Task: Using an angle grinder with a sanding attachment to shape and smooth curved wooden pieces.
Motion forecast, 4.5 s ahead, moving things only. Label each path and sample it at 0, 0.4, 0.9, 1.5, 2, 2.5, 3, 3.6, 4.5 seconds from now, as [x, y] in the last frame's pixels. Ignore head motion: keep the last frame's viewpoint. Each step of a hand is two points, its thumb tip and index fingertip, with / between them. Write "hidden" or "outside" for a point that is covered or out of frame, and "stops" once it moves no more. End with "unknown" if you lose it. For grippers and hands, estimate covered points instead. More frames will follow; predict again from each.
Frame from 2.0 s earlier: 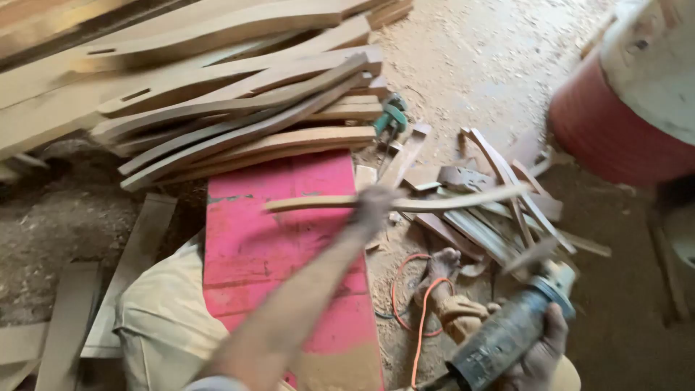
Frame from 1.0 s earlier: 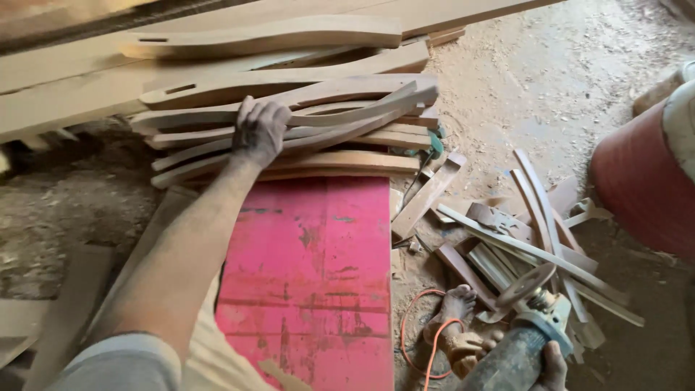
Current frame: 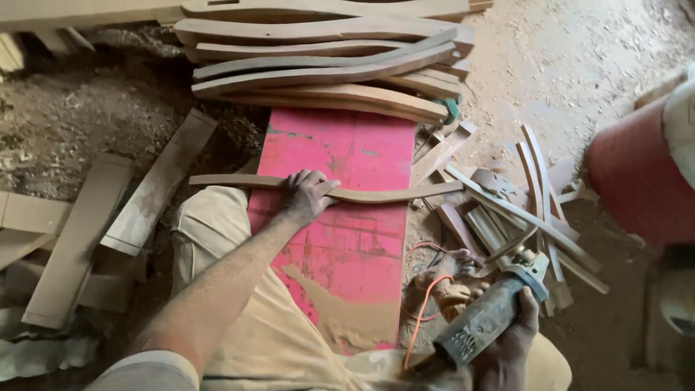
angle grinder with sanding disc: [491, 310] [441, 245] [381, 242] [420, 240] [456, 238] [405, 241] [405, 250] [396, 242] [352, 232]
brown S-curved wooden strip: [328, 192] [320, 193] [316, 190] [310, 191] [309, 191] [308, 193] [306, 199] [317, 172] [355, 193]
left hand: [334, 203]/[338, 184] [302, 205]/[307, 189] [297, 204]/[305, 190] [292, 208]/[302, 193] [294, 207]/[303, 193] [292, 209]/[301, 195] [225, 205]/[225, 191] [250, 188]/[237, 159] [265, 198]/[264, 181]
right hand: [529, 292]/[497, 279] [428, 252]/[451, 246] [364, 252]/[393, 229] [402, 249]/[434, 234] [444, 248]/[470, 237] [389, 251]/[416, 231] [387, 258]/[420, 240] [380, 248]/[410, 234] [333, 246]/[371, 222]

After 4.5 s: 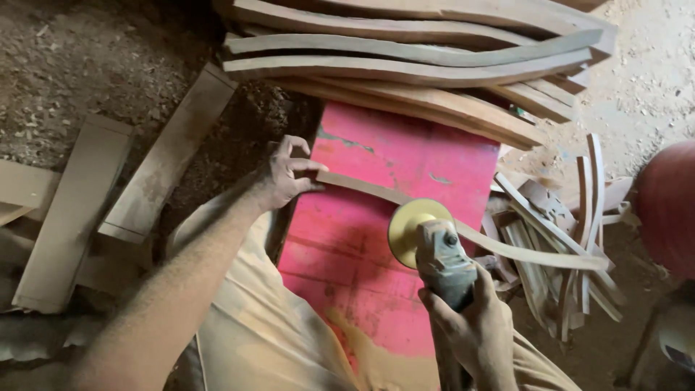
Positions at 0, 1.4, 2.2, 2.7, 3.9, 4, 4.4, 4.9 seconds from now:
angle grinder with sanding disc: [447, 277] [405, 245] [509, 307] [406, 251] [497, 300] [513, 308] [558, 328] [624, 345]
brown S-curved wooden strip: [460, 228] [441, 225] [459, 228] [456, 231] [460, 229] [461, 230] [453, 234] [428, 233]
left hand: [320, 190]/[322, 169] [317, 193]/[323, 175] [318, 190]/[323, 171] [321, 190]/[325, 172] [322, 190]/[327, 173] [322, 190]/[329, 173] [322, 195]/[328, 177] [312, 196]/[317, 182]
right hand: [425, 294]/[469, 265] [379, 259]/[426, 228] [487, 309]/[519, 306] [381, 266]/[429, 234] [476, 304]/[517, 288] [490, 307]/[529, 298] [539, 324]/[572, 320] [610, 334]/[631, 343]

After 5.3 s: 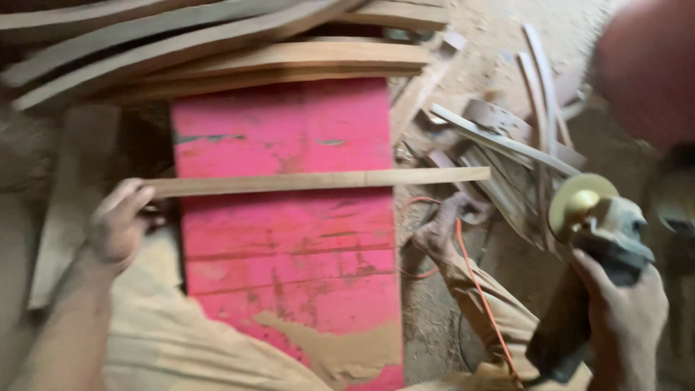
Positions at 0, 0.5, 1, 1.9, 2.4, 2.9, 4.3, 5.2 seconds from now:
angle grinder with sanding disc: [603, 266] [462, 270] [336, 255] [211, 230] [169, 230] [254, 233] [297, 222] [422, 192]
brown S-curved wooden strip: [317, 180] [324, 151] [302, 157] [268, 163] [262, 171] [263, 172] [245, 162] [265, 162]
left hand: [155, 195]/[160, 194] [132, 168]/[133, 179] [139, 193]/[130, 173] [146, 190]/[146, 173] [146, 189]/[146, 175] [132, 192]/[135, 179] [110, 227]/[126, 187] [100, 240]/[124, 198]
right hand: [581, 260]/[611, 266] [440, 279]/[477, 247] [313, 281]/[355, 236] [185, 258]/[226, 197] [147, 261]/[182, 196] [227, 260]/[275, 207] [272, 245]/[321, 194] [395, 196]/[437, 174]

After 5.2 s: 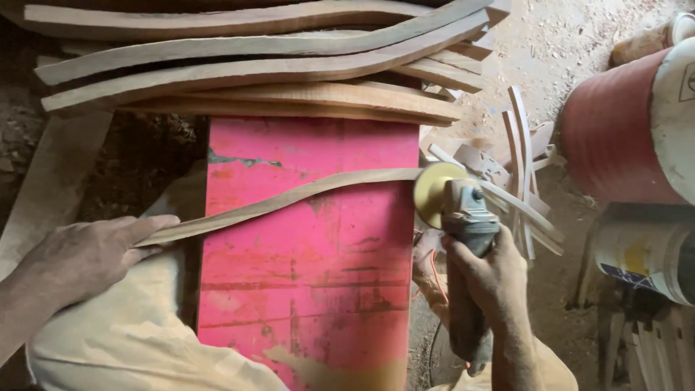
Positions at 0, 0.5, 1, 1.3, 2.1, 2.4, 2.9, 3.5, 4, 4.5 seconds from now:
angle grinder with sanding disc: [469, 239] [508, 235] [354, 278] [402, 325] [471, 276] [439, 282] [445, 276] [455, 271] [477, 267] [498, 269]
brown S-curved wooden strip: [309, 189] [301, 193] [307, 192] [306, 196] [283, 208] [285, 206] [283, 206] stops
left hand: [142, 258]/[169, 215] [136, 256]/[175, 217] [154, 259]/[177, 212] [163, 231]/[166, 193] [292, 222]/[279, 198] stops
right hand: [447, 241]/[481, 223] [494, 237]/[521, 229] [340, 309]/[370, 242] [383, 347]/[422, 285] [457, 277]/[475, 263] [424, 290]/[448, 267] [434, 284]/[454, 259] [443, 277]/[461, 256] [469, 265]/[483, 252] [491, 254]/[493, 255]

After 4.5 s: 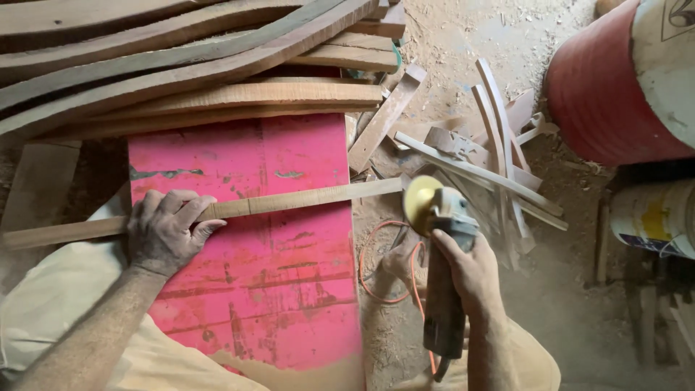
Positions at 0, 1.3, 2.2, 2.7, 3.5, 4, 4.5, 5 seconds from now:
angle grinder with sanding disc: [451, 248] [387, 251] [335, 268] [425, 249] [317, 267] [383, 257] [376, 250] [326, 258]
brown S-curved wooden strip: [212, 211] [205, 208] [207, 209] [218, 207] [239, 199] stops
left hand: [224, 224]/[208, 202] [215, 221]/[210, 200] [215, 219]/[211, 198] [231, 222]/[225, 195] [206, 223]/[209, 196] stops
right hand: [439, 233]/[448, 233] [372, 254]/[395, 236] [321, 283]/[353, 243] [417, 239]/[420, 233] [291, 286]/[329, 239] [364, 256]/[391, 244] [356, 256]/[389, 234] [312, 275]/[348, 230]

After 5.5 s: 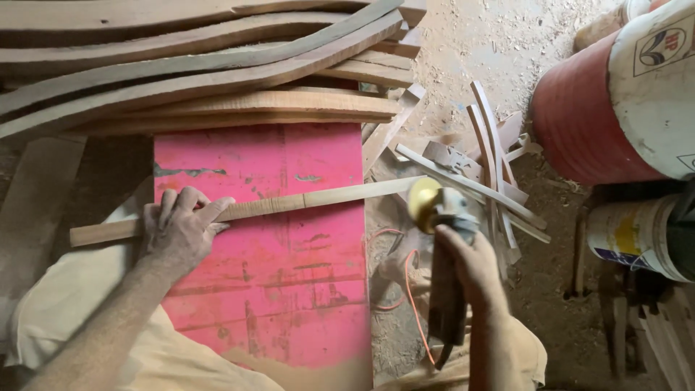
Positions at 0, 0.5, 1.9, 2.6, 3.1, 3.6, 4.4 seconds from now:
angle grinder with sanding disc: [453, 239] [418, 251] [363, 253] [350, 261] [376, 252] [422, 240] [463, 283]
brown S-curved wooden strip: [255, 207] [274, 201] [250, 202] [254, 202] [254, 203] [270, 204] [261, 204]
left hand: [223, 231]/[229, 204] [178, 232]/[197, 205] [162, 230]/[184, 207] [161, 228]/[187, 205] [170, 230]/[189, 205] [176, 240]/[190, 210] [120, 237]/[134, 225]
right hand: [442, 231]/[447, 234] [406, 247]/[420, 243] [342, 263]/[379, 241] [326, 274]/[360, 243] [361, 259]/[387, 240] [407, 241]/[424, 229] [473, 268]/[452, 270]

